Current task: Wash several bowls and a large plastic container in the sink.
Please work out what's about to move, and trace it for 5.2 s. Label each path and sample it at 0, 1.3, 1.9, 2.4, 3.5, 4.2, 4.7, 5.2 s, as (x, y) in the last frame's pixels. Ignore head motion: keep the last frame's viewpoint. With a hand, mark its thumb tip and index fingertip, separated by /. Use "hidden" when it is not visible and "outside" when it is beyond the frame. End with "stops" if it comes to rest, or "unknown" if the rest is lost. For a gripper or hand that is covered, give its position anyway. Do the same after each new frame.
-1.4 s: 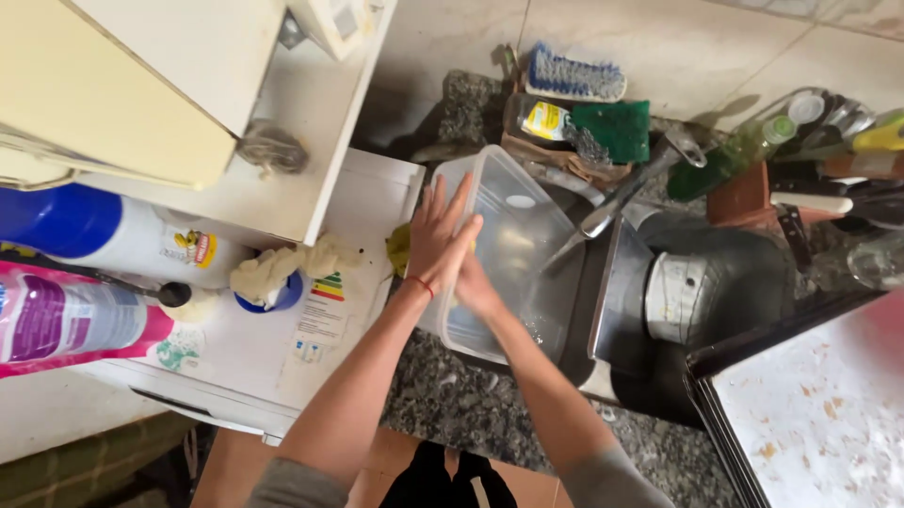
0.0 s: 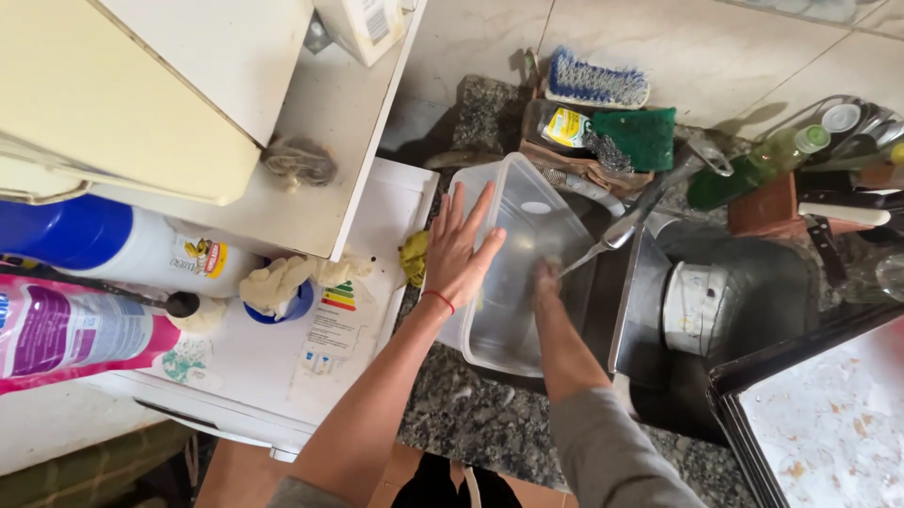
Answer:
large clear plastic container: (511, 268) (511, 274) (512, 284) (510, 282) (518, 300) (519, 290) (508, 288) (491, 311)
yellow sponge: hidden (505, 212) (531, 294) (477, 330) hidden (537, 338) (533, 332) (528, 326)
left hand: (502, 235)/(488, 184) (495, 233)/(481, 185) (498, 234)/(484, 186) (494, 237)/(480, 189) (501, 236)/(485, 191) (503, 235)/(489, 189) (502, 234)/(487, 188) (469, 216)/(462, 185)
right hand: (540, 256)/(545, 257) (509, 206)/(505, 204) (532, 284)/(532, 286) (480, 351)/(467, 327) (463, 277)/(460, 261) (521, 330)/(519, 321) (493, 226)/(495, 207) (515, 339)/(518, 317)

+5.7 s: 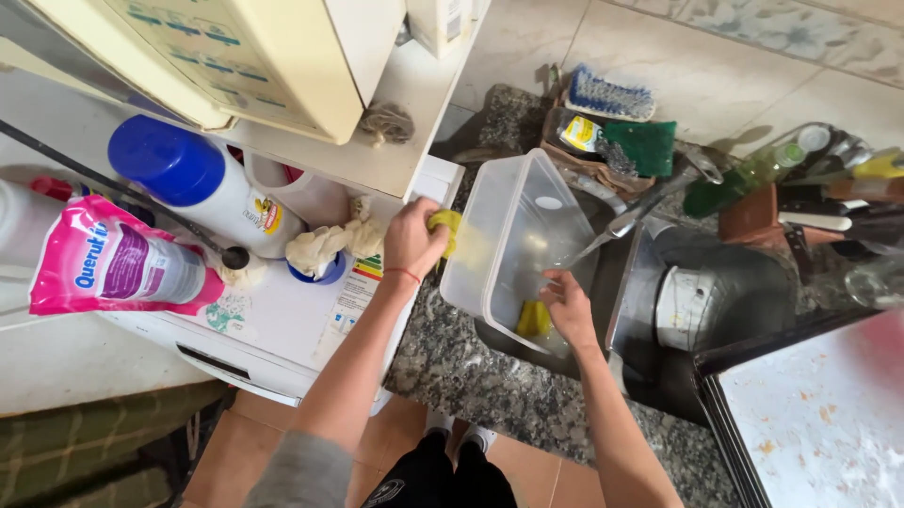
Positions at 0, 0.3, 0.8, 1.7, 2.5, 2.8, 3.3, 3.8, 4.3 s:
yellow cleaning cloth: (442, 230) (462, 235) (530, 268) (553, 238) (597, 278) (591, 281) (592, 272) (586, 307) (587, 292)
left hand: (438, 220)/(438, 214) (518, 207)/(523, 184) (632, 237)/(626, 218) (543, 244)/(516, 237) (568, 242)/(590, 252) (612, 293)/(606, 285) (614, 279)/(606, 282) (576, 333)/(572, 320) (568, 292)/(568, 286)
right hand: (543, 291)/(547, 274) (544, 289)/(547, 273) (578, 279)/(573, 260) (578, 242)/(576, 246) (619, 276)/(620, 272) (612, 262)/(612, 257) (624, 302)/(623, 257) (587, 314)/(584, 290) (589, 302)/(589, 290)

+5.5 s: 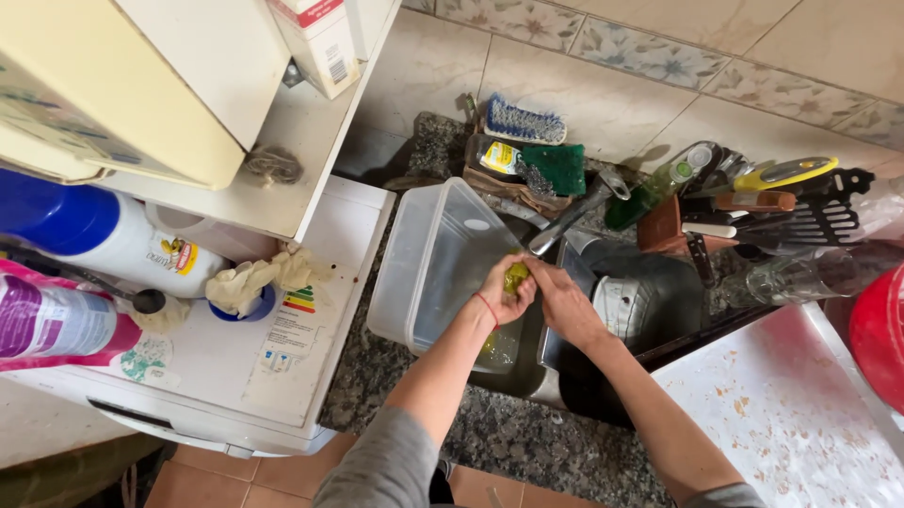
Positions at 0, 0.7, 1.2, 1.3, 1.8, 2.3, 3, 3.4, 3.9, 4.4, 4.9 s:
yellow cleaning cloth: (516, 275) (517, 314) (530, 288) (531, 288) (516, 285) (517, 268) (514, 254) (500, 286) (520, 301) (534, 278) (543, 291)
left hand: (520, 254)/(526, 274) (539, 329)/(535, 325) (516, 290)/(513, 284) (514, 289)/(516, 278) (493, 300)/(506, 252) (527, 299)/(491, 249) (498, 239)/(504, 238) (523, 257)/(525, 261) (513, 277)/(523, 270) (516, 272)/(493, 253) (495, 268)/(493, 270)
right hand: (549, 300)/(531, 258) (532, 299)/(527, 291) (536, 292)/(538, 270) (530, 299)/(532, 273) (588, 250)/(588, 222) (563, 243)/(557, 235) (551, 295)/(550, 282) (540, 269)/(535, 257) (577, 260)/(577, 258) (575, 303)/(588, 289) (626, 265)/(629, 269)

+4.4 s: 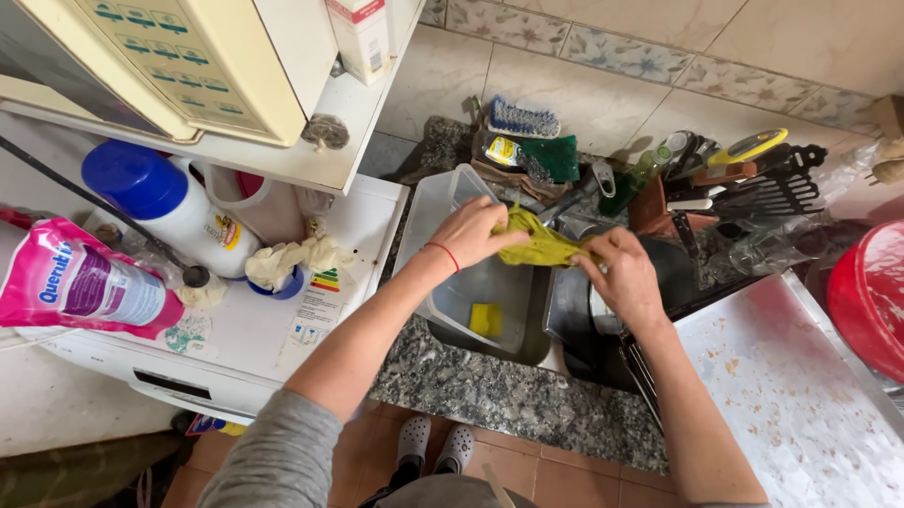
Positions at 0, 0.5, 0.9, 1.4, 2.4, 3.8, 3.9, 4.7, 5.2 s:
large clear plastic container: (463, 261) (463, 261) (463, 261) (463, 261) (463, 261) (490, 231) (505, 225) (573, 216) (534, 234)
yellow cleaning cloth: (537, 243) (545, 254) (548, 276) (547, 242) (552, 247) (532, 249) (568, 236) (740, 246) (652, 280)
left hand: (521, 239)/(500, 225) (503, 232)/(500, 237) (535, 296)/(509, 283) (521, 211)/(506, 220) (530, 244)/(551, 242) (487, 177)/(475, 165) (504, 166)/(498, 149) (524, 174)/(520, 197) (463, 210)/(483, 195)
right hand: (573, 261)/(584, 249) (617, 228)/(620, 233) (618, 221)/(613, 225) (612, 218)/(607, 224) (580, 148)/(558, 137) (532, 232)/(531, 220) (575, 212)/(564, 201) (731, 212)/(725, 177) (663, 265)/(656, 231)

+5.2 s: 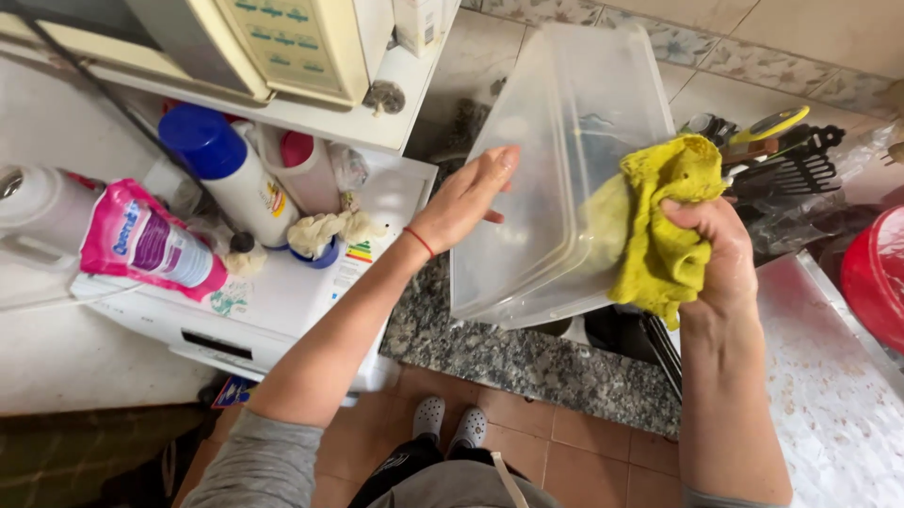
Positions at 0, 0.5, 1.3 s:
large clear plastic container: (565, 181) (515, 256) (473, 350)
yellow cleaning cloth: (667, 223) (517, 386) (488, 356)
left hand: (505, 158)/(517, 155) (419, 282)/(372, 233) (348, 287)/(361, 282)
right hand: (677, 207)/(671, 182) (503, 414)/(502, 376) (598, 317)/(629, 275)

